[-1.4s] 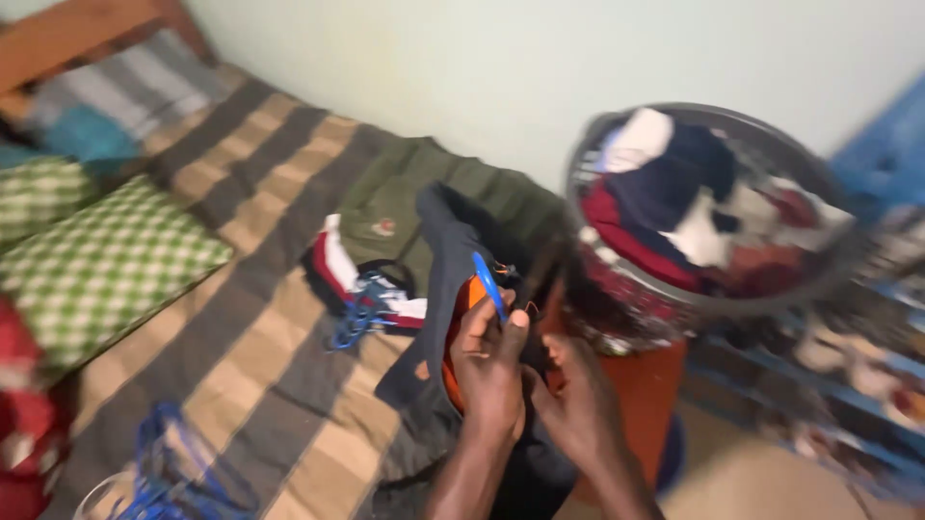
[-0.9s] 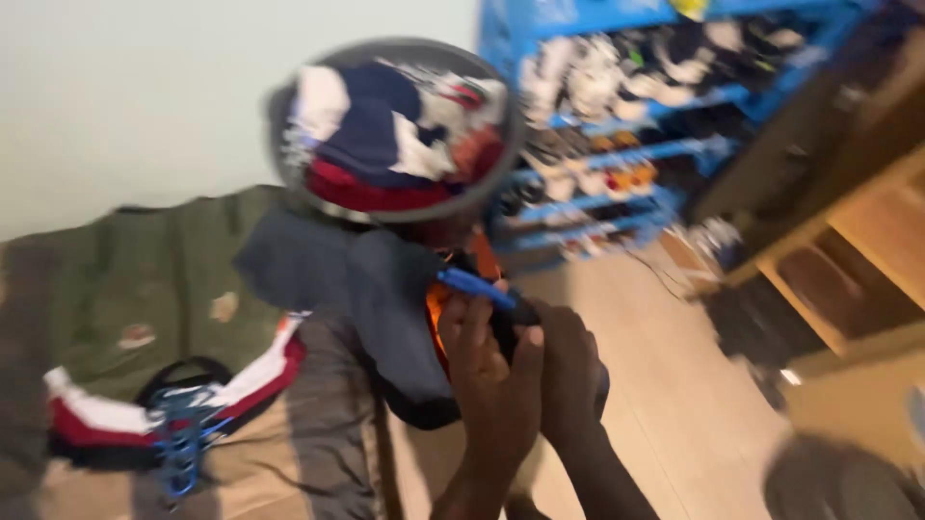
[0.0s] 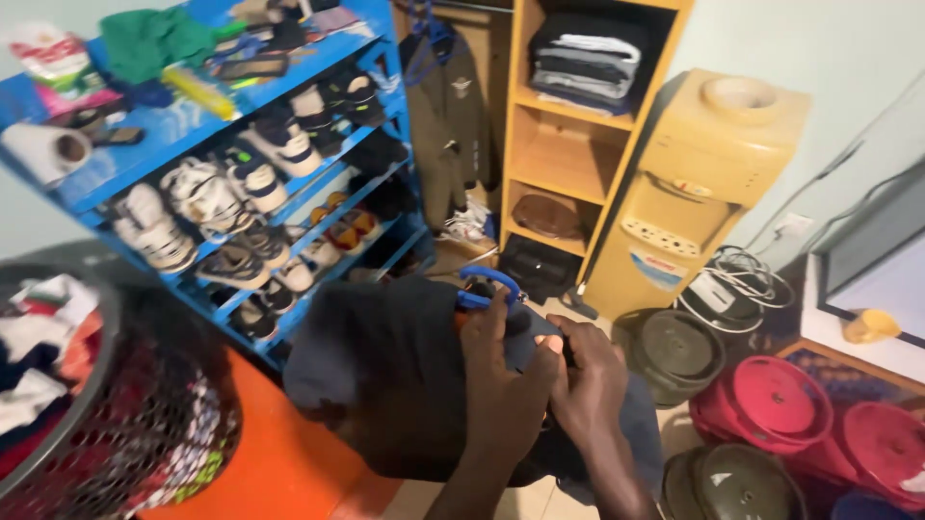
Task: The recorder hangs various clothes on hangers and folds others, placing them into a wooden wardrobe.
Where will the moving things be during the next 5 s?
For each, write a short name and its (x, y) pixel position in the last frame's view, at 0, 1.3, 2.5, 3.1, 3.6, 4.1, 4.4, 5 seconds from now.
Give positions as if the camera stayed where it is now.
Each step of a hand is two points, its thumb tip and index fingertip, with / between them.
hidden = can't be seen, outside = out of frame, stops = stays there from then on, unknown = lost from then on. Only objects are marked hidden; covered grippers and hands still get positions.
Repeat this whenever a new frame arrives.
navy jacket with orange lining on a blue hanger: (426, 378) (480, 213) (491, 139) (461, 92) (465, 100) (474, 115) stops
left hand: (547, 354)/(504, 296) (434, 134)/(426, 128) (450, 65)/(446, 61) (446, 45)/(439, 28) (443, 58)/(442, 49) (453, 52)/(451, 50) (456, 94)/(450, 91) (381, 158)/(370, 158)
right hand: (550, 342)/(553, 319) (480, 173)/(489, 185) (481, 90)/(493, 85) (445, 42)/(435, 40) (459, 74)/(447, 59) (463, 113)/(455, 108) (458, 126)/(449, 117) (369, 155)/(365, 157)

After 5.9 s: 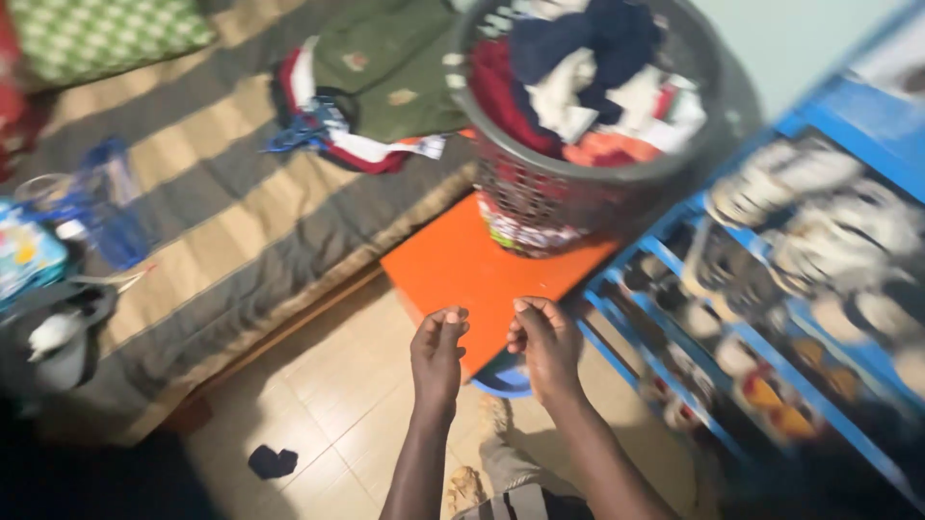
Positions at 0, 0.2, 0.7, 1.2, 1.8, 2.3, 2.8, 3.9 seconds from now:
olive green jacket on a hanger: (387, 69) (387, 69) (387, 69) (387, 69) (387, 69) (387, 69) (401, 34) (246, 4)
left hand: (455, 316)/(461, 314) (373, 291)/(380, 287) (248, 259)/(253, 256) (142, 190)/(155, 188) (212, 140)/(223, 144) (234, 96)/(241, 105) (230, 113)/(236, 117) outside
right hand: (521, 306)/(518, 307) (427, 262)/(425, 265) (274, 248)/(270, 253) (179, 204)/(184, 208) (261, 132)/(263, 141) (301, 131)/(307, 131) (300, 116)/(311, 115) outside

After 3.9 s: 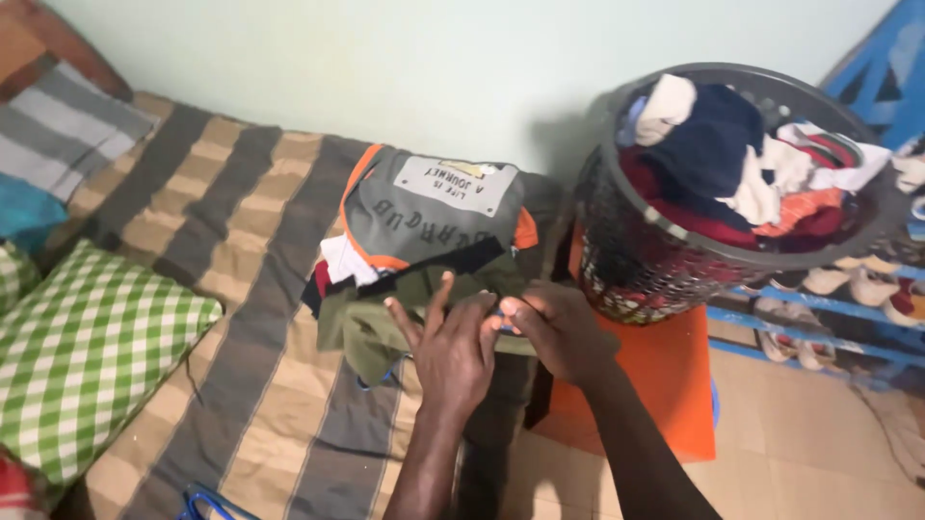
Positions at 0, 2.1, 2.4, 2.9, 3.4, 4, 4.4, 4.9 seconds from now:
olive green jacket on a hanger: (426, 318) hidden outside outside outside outside outside outside
right hand: (509, 308)/(512, 324) outside outside outside outside outside outside outside

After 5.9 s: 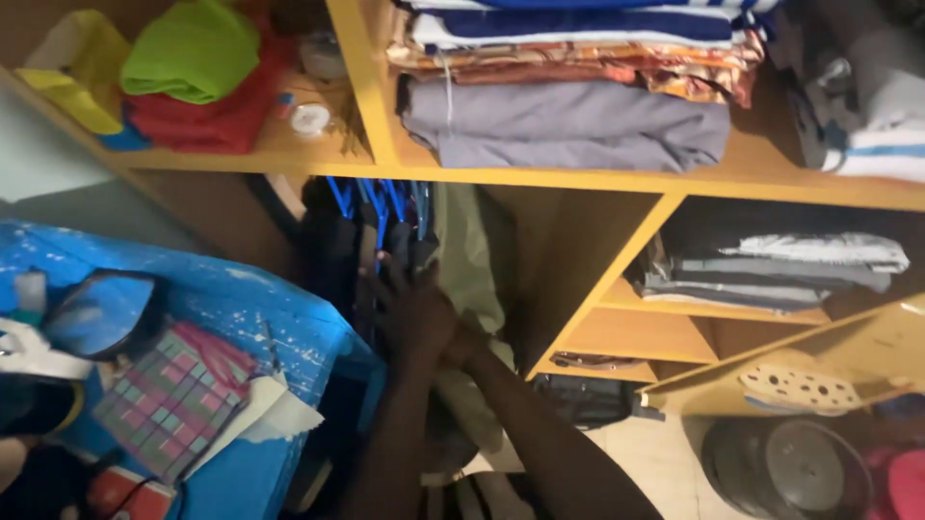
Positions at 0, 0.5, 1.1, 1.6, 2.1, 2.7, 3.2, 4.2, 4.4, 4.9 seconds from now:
olive green jacket on a hanger: (470, 303) (471, 312) (481, 326) (481, 326) hidden hidden hidden hidden hidden hidden
left hand: (441, 298)/(429, 258) (453, 308)/(426, 267) (464, 344)/(425, 317) outside/(396, 519) outside unknown
right hand: (409, 344)/(416, 292) (435, 424)/(444, 357) (453, 277)/(447, 265) (436, 438)/(424, 426) outside unknown

